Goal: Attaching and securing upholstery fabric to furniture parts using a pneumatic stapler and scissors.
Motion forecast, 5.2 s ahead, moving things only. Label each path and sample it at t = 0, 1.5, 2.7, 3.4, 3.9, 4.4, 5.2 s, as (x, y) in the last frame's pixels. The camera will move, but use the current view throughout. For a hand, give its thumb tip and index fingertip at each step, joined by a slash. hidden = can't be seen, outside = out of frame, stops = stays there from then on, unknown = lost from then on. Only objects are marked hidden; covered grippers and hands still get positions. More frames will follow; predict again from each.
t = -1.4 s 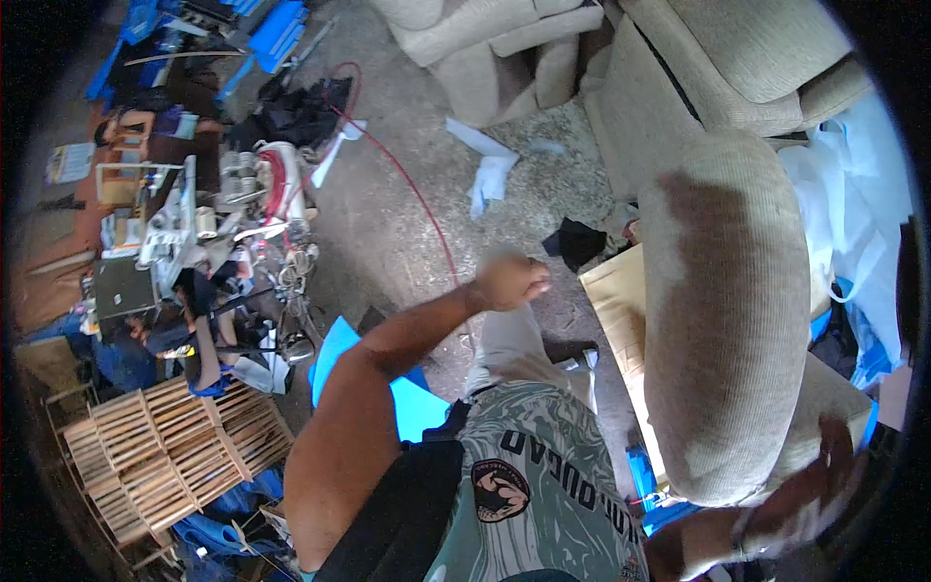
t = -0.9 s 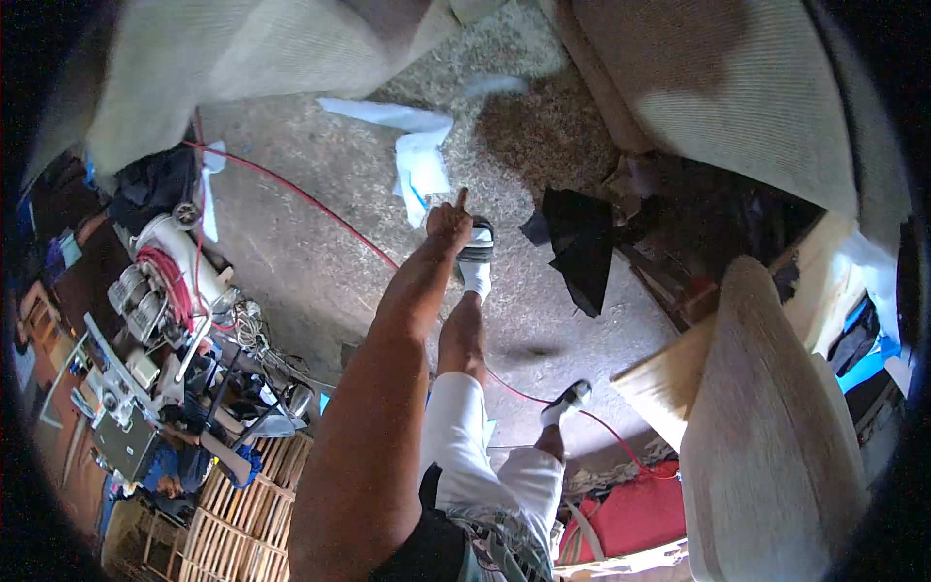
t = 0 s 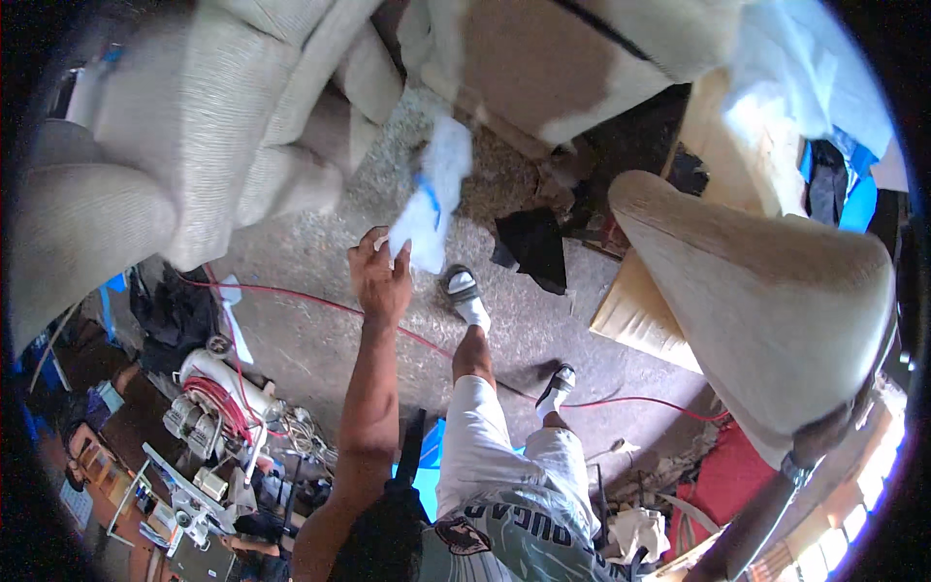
beige upholstered sofa arm panel: hidden (812, 454) (824, 383) (837, 362) (839, 359) (843, 354) (848, 354)
small white batting scrap: (432, 196) (675, 536) (802, 467) (856, 431) (843, 417) (831, 408) (846, 411)
long screwdriver with yellow handle: hidden hidden hidden hidden hidden (768, 321) (846, 408)
left hand: (406, 246)/(397, 237) (641, 520)/(658, 498) (833, 435)/(851, 431) (852, 394)/(851, 388) (854, 391)/(852, 385) (842, 388)/(852, 385) (850, 387)/(856, 385)

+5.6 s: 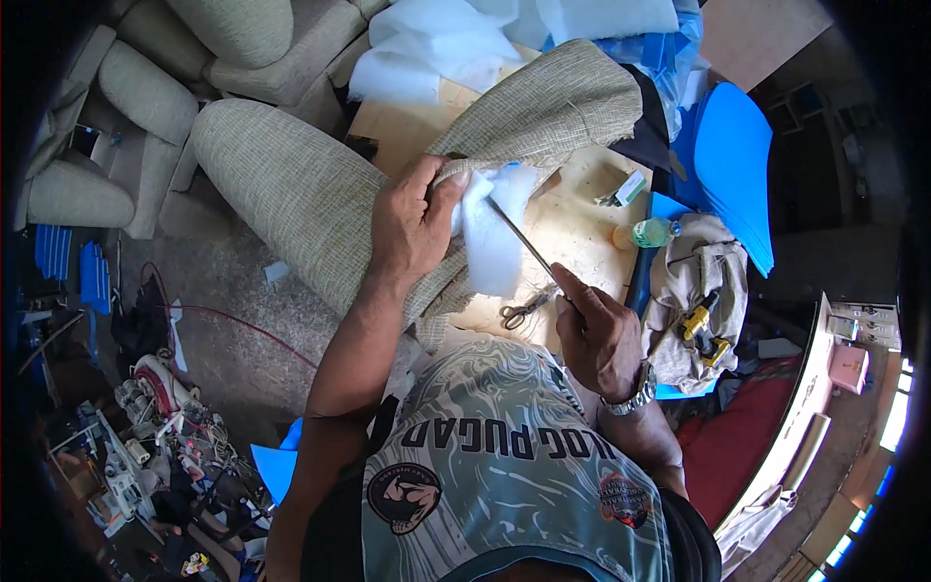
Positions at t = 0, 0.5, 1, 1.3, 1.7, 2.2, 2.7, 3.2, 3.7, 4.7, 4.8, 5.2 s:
beige upholstered sofa arm panel: (429, 160) (420, 180) (377, 182) (378, 182) (373, 175) (382, 177) (442, 154) (417, 189) (387, 193) (392, 189) stops
long screwdriver with yellow handle: (527, 244) (543, 237) hidden hidden hidden hidden (540, 278) (536, 237) hidden hidden hidden hidden
left hand: (462, 179)/(452, 173) (482, 232)/(484, 218) (470, 248)/(465, 234) (477, 248)/(471, 238) (475, 249)/(469, 236) (483, 242)/(479, 234) (452, 175)/(443, 186) (489, 244)/(456, 238) (480, 266)/(462, 267) (482, 269)/(468, 266) (483, 269)/(470, 263) (490, 260)/(480, 254)
right hand: (568, 307)/(562, 266) (563, 257)/(554, 236) (515, 230)/(511, 223) (506, 222)/(494, 212) (511, 244)/(507, 234) (512, 226)/(504, 220) (599, 315)/(589, 284) (574, 274)/(561, 243) (553, 204)/(522, 191) (553, 234)/(521, 209) (544, 232)/(511, 207) (530, 209)/(519, 207)

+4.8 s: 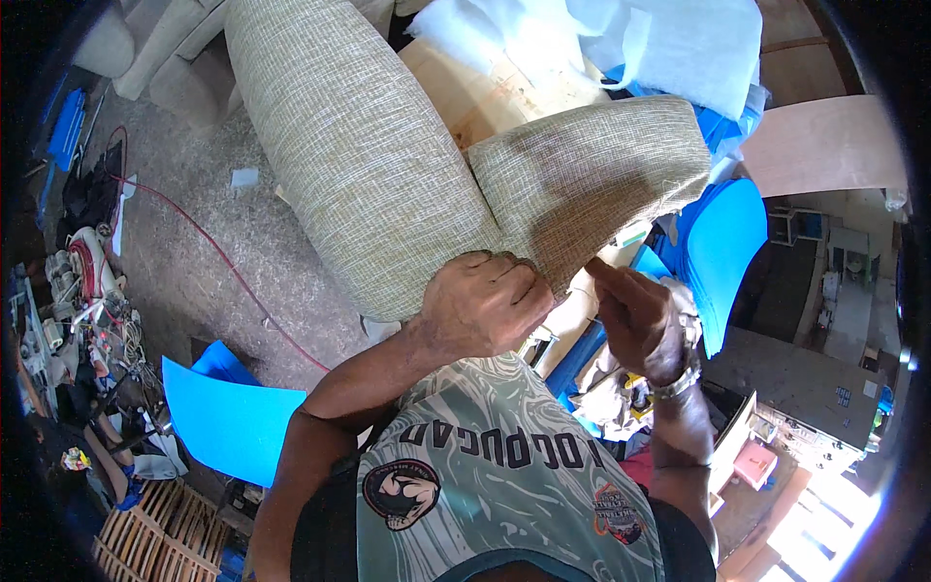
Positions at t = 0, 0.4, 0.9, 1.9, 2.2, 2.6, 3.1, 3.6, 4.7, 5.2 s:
beige upholstered sofa arm panel: (473, 175) (478, 172) (478, 170) (480, 176) (483, 171) (479, 176) (471, 172) (475, 163) (535, 189) (552, 218)
left hand: (540, 305)/(532, 295) (547, 297)/(542, 288) (549, 298)/(540, 292) (545, 302)/(539, 297) (544, 314)/(550, 293) (540, 316)/(542, 301) (541, 313)/(544, 297) (537, 307)/(535, 295) (557, 309)/(542, 318) (545, 316)/(538, 316)
right hand: (610, 292)/(593, 255) (602, 261)/(591, 253) (601, 276)/(591, 255) (634, 292)/(609, 264) (612, 316)/(585, 275) (619, 322)/(600, 279) (621, 311)/(599, 265) (636, 297)/(609, 258) (614, 278)/(604, 262) (590, 348)/(584, 344)

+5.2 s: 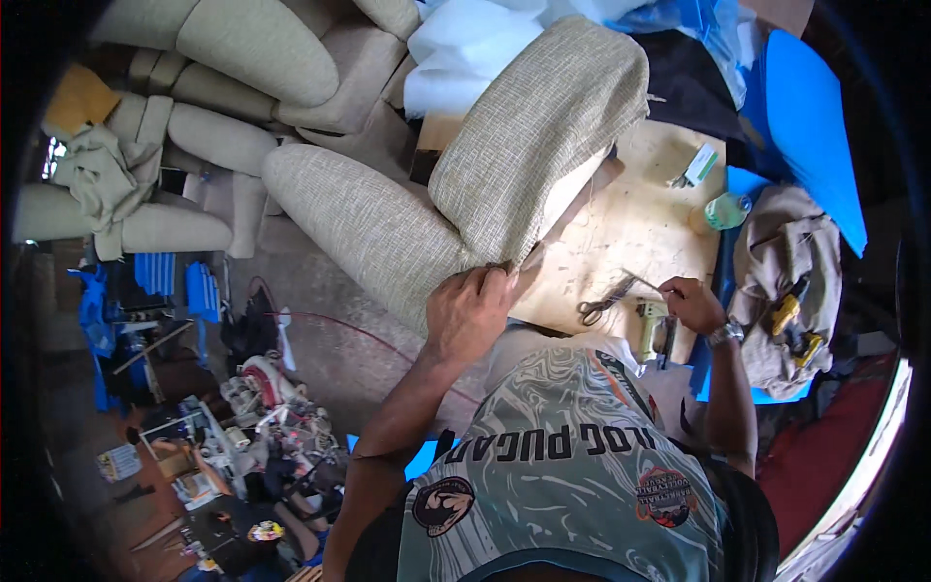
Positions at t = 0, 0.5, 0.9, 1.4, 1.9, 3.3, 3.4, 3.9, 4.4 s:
beige upholstered sofa arm panel: (458, 204) (454, 225) (422, 229) (438, 234) (434, 235) (436, 272) (432, 263) (440, 248) (438, 255)
long screwdriver with yellow handle: (650, 285) (626, 297) stops
left hand: (511, 283)/(497, 286) (404, 216)/(407, 207) (434, 155)/(443, 137) (445, 169)/(458, 143) (449, 215)/(452, 204) (475, 291)/(471, 293) (478, 290)/(473, 291) (454, 216)/(450, 207) (450, 278)/(458, 270)
right hand: (663, 296)/(660, 294) (526, 284)/(533, 274) (461, 253)/(480, 271) (468, 288)/(487, 275) (498, 299)/(509, 295) (508, 283)/(483, 319) (495, 275)/(488, 312) (484, 275)/(495, 293) (465, 303)/(491, 323)

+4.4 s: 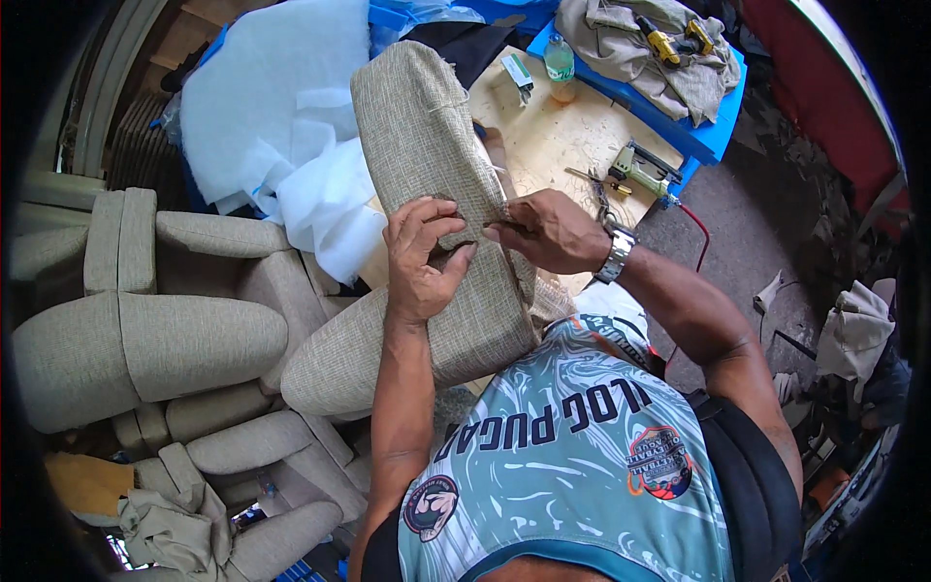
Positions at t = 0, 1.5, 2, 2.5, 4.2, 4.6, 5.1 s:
beige upholstered sofa arm panel: (436, 240) (456, 241) (470, 215) (437, 195) (428, 241) (428, 239) (433, 213)
left hand: (465, 248)/(458, 228) (487, 236)/(485, 204) (483, 221)/(459, 158) (462, 209)/(385, 176) (266, 295)/(261, 286) (271, 289)/(265, 282) (469, 258)/(461, 235)
right hand: (491, 238)/(526, 234) (507, 224)/(522, 215) (498, 199)/(519, 229) (477, 198)/(503, 211) (487, 190)/(491, 198) (492, 191)/(502, 208) (489, 198)/(511, 212)

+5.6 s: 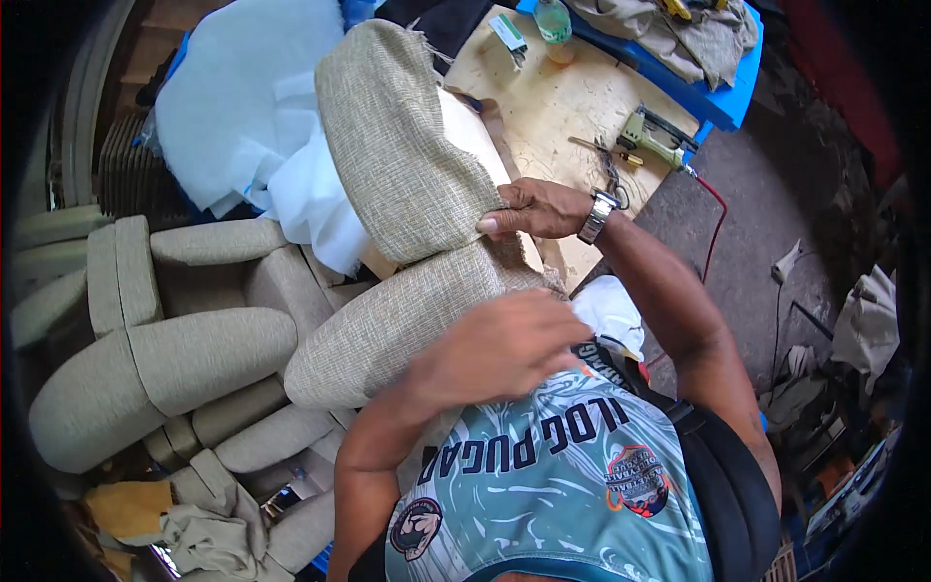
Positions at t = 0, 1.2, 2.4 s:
beige upholstered sofa arm panel: (422, 247) (358, 244) (286, 320)
green pneumatic stapler: (655, 141) (655, 141) (592, 176)
left hand: (554, 345)/(552, 318) (388, 283)/(322, 251) (300, 332)/(249, 320)
right hand: (484, 225)/(498, 236) (399, 273)/(427, 251) (554, 216)/(581, 182)

